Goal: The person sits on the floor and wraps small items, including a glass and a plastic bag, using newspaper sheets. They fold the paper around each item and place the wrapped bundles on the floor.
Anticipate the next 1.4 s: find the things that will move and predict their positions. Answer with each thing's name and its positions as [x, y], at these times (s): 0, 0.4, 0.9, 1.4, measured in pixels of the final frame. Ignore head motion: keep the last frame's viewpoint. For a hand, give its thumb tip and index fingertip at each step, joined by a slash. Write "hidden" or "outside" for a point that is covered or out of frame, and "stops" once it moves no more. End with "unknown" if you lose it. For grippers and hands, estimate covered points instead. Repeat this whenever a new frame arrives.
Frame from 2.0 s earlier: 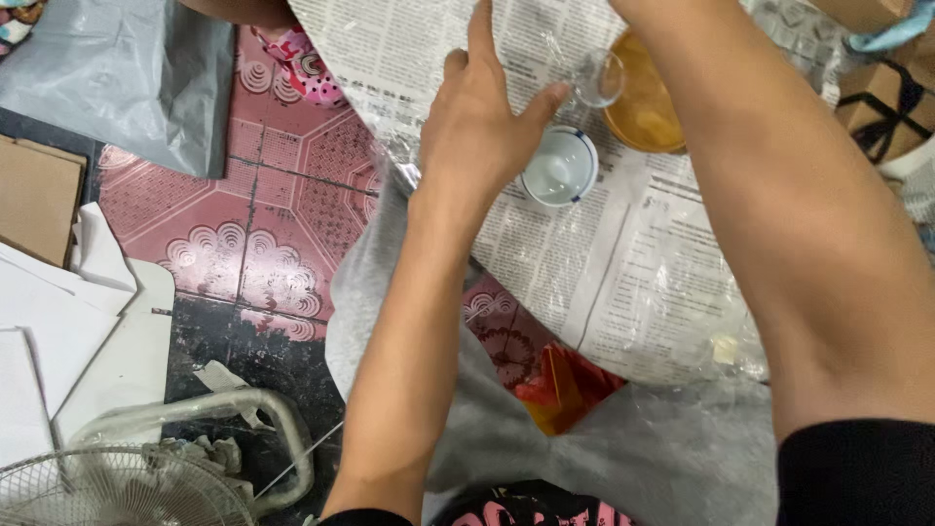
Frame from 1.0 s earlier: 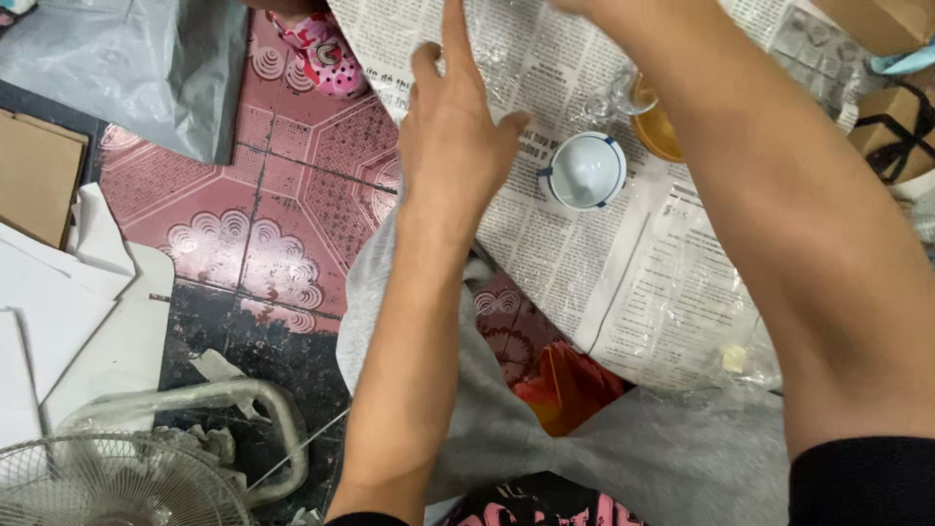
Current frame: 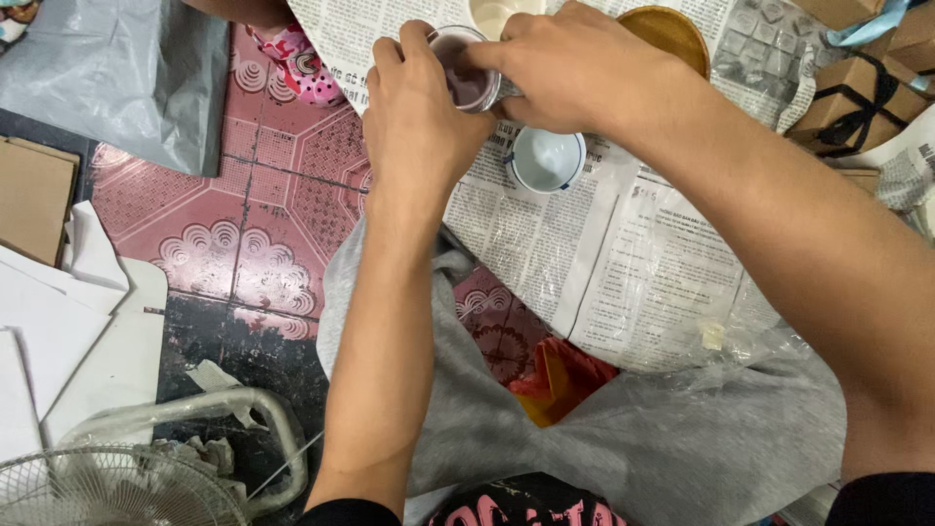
left hand: [488, 118]/[424, 33] [502, 117]/outside [645, 190]/[656, 133] [552, 181]/[598, 124]
right hand: [518, 105]/[477, 60] [546, 128]/[521, 81] [656, 222]/[669, 188] [666, 157]/[666, 122]

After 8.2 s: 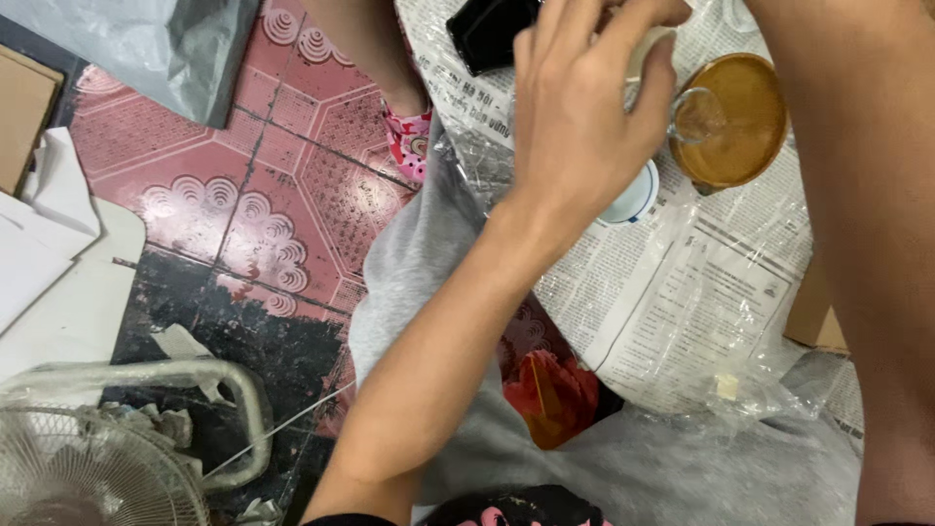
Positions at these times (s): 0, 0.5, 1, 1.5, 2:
left hand: [663, 48]/[678, 14] [658, 76]/[627, 18] [593, 139]/[627, 37] [693, 216]/[736, 99] [607, 186]/[690, 79]

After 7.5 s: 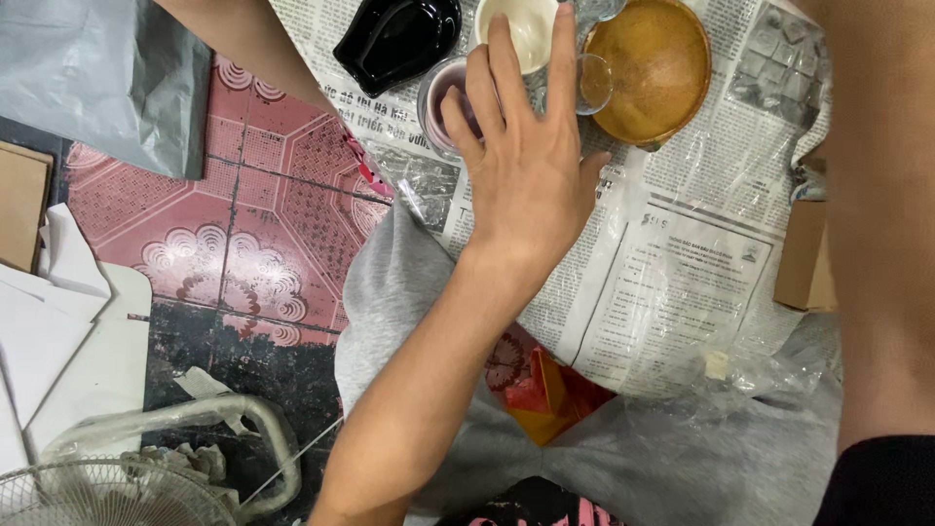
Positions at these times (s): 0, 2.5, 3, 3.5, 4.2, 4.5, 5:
left hand: [601, 163]/[564, 13] [645, 159]/[647, 57] [655, 158]/[661, 80] [650, 172]/[658, 99] [621, 160]/[622, 61] [518, 45]/outside outside

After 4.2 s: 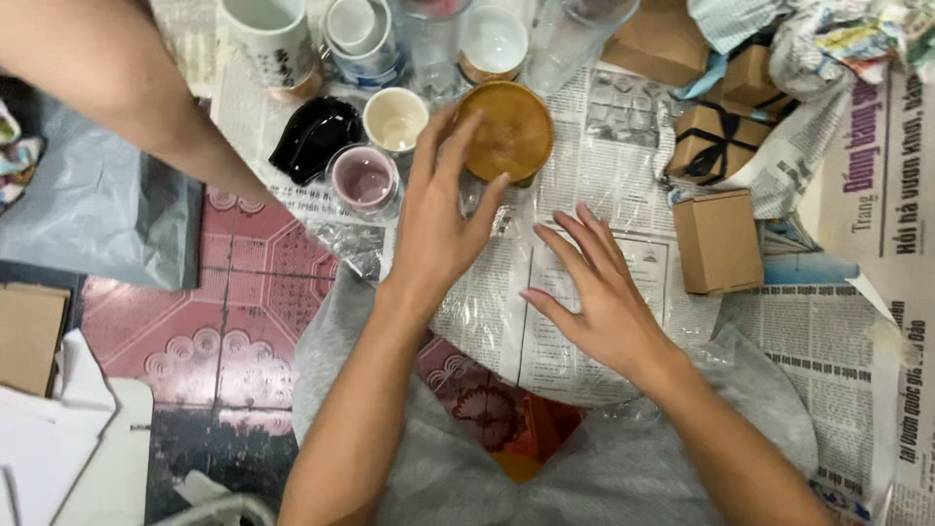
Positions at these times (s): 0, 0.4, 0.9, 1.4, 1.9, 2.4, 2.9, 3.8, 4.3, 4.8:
crumpled newspaper sheet with blue headlines: hidden hidden hidden hidden [445, 81] [520, 180] [656, 184] [592, 184] [607, 195] [592, 187]
left hand: [505, 175]/[475, 103] [370, 106]/[316, 32] [160, 80]/outside [199, 68]/outside [328, 28]/outside [526, 123]/[483, 48] [573, 167]/[550, 125] [573, 215]/[575, 201] [581, 223]/[580, 195] [550, 235]/[538, 186]
right hand: [524, 292]/[537, 219] [528, 288]/[535, 213] [534, 283]/[537, 207] [536, 285]/[539, 208] [566, 242]/[592, 162] [492, 263]/[577, 133] [667, 193]/[682, 168] [604, 252]/[646, 164] [591, 242]/[687, 126] [646, 178]/[670, 129]

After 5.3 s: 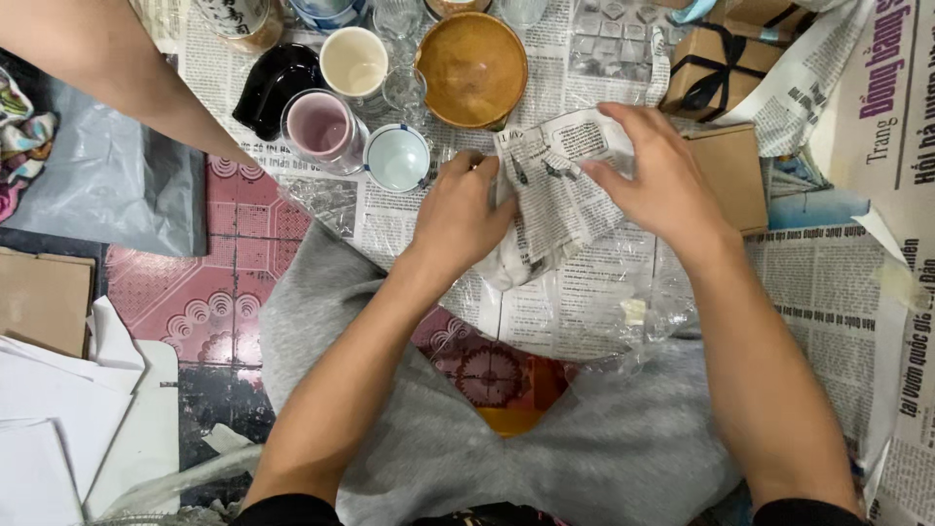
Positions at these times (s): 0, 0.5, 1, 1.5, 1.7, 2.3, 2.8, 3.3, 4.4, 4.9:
small white cup with blue rim: [396, 156] [396, 156] [396, 156] [396, 156] [396, 156] [396, 156] [396, 156] [396, 156] [528, 206] [567, 206]
crumpled newspaper sheet with blue headlines: [558, 190] [579, 181] [580, 263] [569, 258] [564, 234] [541, 215] [532, 199] [529, 200] [546, 226] [546, 226]
left hand: [523, 194]/[502, 155] [558, 198]/[552, 165] [558, 375]/[599, 375] [528, 369]/[562, 354] [492, 339]/[510, 329] [496, 387]/[499, 320] [545, 278]/[523, 207] [490, 223]/[473, 161] [505, 248]/[527, 228] [541, 254]/[570, 222]
right hand: [588, 164]/[612, 97] [622, 162]/[627, 120] [704, 256]/[667, 247] [628, 215]/[622, 172] [637, 185]/[636, 145] [616, 141]/[638, 74] [534, 226]/[541, 129] [545, 228]/[529, 169] [594, 185]/[599, 116] [635, 138]/[678, 65]

